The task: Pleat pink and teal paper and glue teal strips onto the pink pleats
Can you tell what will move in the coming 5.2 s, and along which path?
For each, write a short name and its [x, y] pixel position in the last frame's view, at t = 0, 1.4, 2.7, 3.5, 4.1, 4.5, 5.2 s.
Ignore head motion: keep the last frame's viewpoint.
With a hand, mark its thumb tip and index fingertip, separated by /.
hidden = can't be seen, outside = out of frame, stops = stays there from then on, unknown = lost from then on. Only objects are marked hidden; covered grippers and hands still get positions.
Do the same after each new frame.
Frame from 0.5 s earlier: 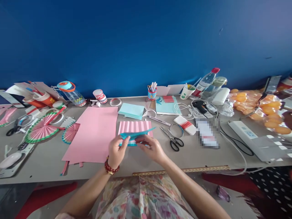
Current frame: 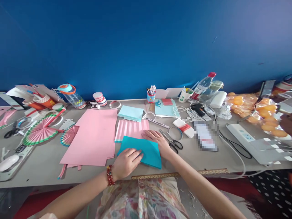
teal paper sheet: [141, 151] [140, 142] stops
left hand: [140, 162]/[144, 156] [130, 148]/[128, 150] [126, 148]/[122, 149] stops
right hand: [147, 145]/[142, 136] [141, 149]/[142, 149] [134, 149]/[138, 149] stops

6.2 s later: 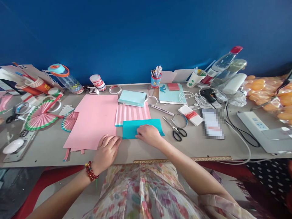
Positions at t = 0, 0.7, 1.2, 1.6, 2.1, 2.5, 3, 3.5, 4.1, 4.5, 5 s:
left hand: [117, 146]/[124, 138] [136, 149]/[139, 139] [137, 149]/[139, 137] [137, 149]/[139, 137] [143, 151]/[143, 136] [144, 151]/[144, 136] [146, 152]/[149, 136] stops
right hand: [136, 136]/[140, 135] [144, 135]/[147, 135] [145, 135]/[149, 134] [145, 136]/[149, 135] [145, 135]/[149, 135] [157, 134]/[161, 135] [157, 132]/[162, 134] [157, 133]/[162, 134] [158, 134]/[162, 135] [152, 144]/[150, 133] [163, 144]/[162, 132]

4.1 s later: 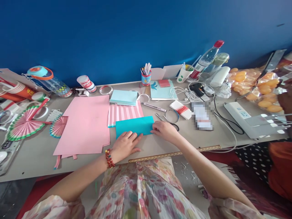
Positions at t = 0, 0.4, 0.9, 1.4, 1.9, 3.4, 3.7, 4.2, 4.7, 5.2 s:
teal paper sheet: [135, 127] [135, 127] [136, 127] [135, 127] [135, 128] [140, 131] [139, 130] [134, 128] [132, 122] [132, 122]
black-handled scissors: [167, 122] [167, 122] [167, 122] [167, 122] [167, 122] [170, 127] [168, 127] [170, 125] [149, 138] [150, 139]
left hand: [141, 150]/[143, 134] [141, 150]/[142, 135] [141, 150]/[143, 135] [131, 152]/[130, 136] [122, 153]/[118, 138] [130, 132]/[131, 138] [128, 131]/[130, 138] [122, 130]/[123, 137] [123, 131]/[125, 133] [124, 134]/[127, 136]
right hand: [151, 131]/[155, 132] [145, 141]/[143, 130] [156, 141]/[155, 129] [147, 144]/[145, 132] [149, 146]/[147, 132] [179, 132]/[180, 129] [174, 133]/[174, 129] [174, 130]/[175, 129] [155, 142]/[154, 136] [157, 141]/[157, 137]

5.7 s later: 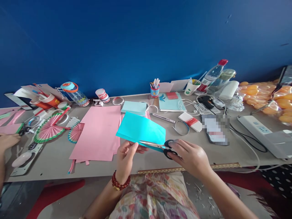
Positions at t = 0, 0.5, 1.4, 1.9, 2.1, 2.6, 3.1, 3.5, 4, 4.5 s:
teal paper sheet: [141, 131] [141, 131] [140, 135] [141, 135] [141, 136] [138, 133] [139, 143] [145, 143] [147, 144] [149, 143]
black-handled scissors: [162, 147] [162, 148] [161, 148] [160, 149] [171, 138] [174, 140] stops
left hand: [137, 142]/[139, 146] [137, 143]/[139, 147] [138, 143]/[141, 144] [139, 143]/[143, 145] [137, 143]/[140, 145] [129, 143]/[134, 143] [146, 154]/[148, 152] [138, 153]/[139, 153] [138, 152]/[139, 151] [136, 148]/[134, 150]
right hand: [170, 150]/[170, 147] [170, 150]/[171, 148] [167, 153]/[167, 147] [166, 153]/[165, 149] [174, 144]/[176, 144] [179, 143]/[182, 143] [157, 153]/[154, 147] [156, 152]/[158, 155] [150, 151]/[152, 153] [142, 149]/[144, 149]

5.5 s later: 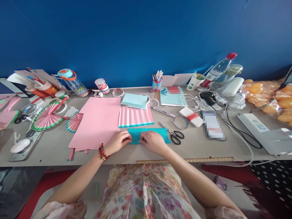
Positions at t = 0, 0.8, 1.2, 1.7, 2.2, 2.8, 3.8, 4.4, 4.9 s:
left hand: [133, 139]/[131, 141] [133, 140]/[131, 142] [133, 141]/[131, 143] [133, 141]/[131, 143] [132, 142]/[131, 143] [131, 142]/[137, 143] [132, 144]/[137, 144] [121, 148]/[131, 144] [139, 155]/[143, 145]
right hand: [141, 141]/[143, 141] [141, 141]/[143, 141] [141, 142]/[143, 141] [141, 141]/[143, 142] [141, 141]/[143, 142] [145, 142]/[147, 143] [145, 142]/[145, 140] [147, 147]/[140, 144] [149, 145]/[144, 142]

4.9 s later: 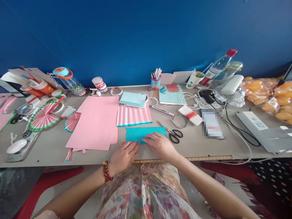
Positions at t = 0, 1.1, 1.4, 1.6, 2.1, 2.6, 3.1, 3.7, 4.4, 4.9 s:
left hand: [137, 154]/[141, 144] [139, 154]/[143, 144] [139, 154]/[143, 144] [144, 154]/[145, 144] [150, 160]/[149, 143] [152, 159]/[154, 142] [152, 159]/[156, 143] [154, 160]/[157, 143] [136, 158]/[136, 142] [129, 157]/[128, 143]
right hand: [147, 144]/[142, 141] [152, 141]/[156, 142] [152, 141]/[155, 142] [152, 141]/[156, 142] [158, 140]/[162, 142] [162, 139]/[166, 141] [162, 139]/[166, 140] [163, 150]/[159, 141] [170, 152]/[165, 141] [157, 146]/[154, 139]

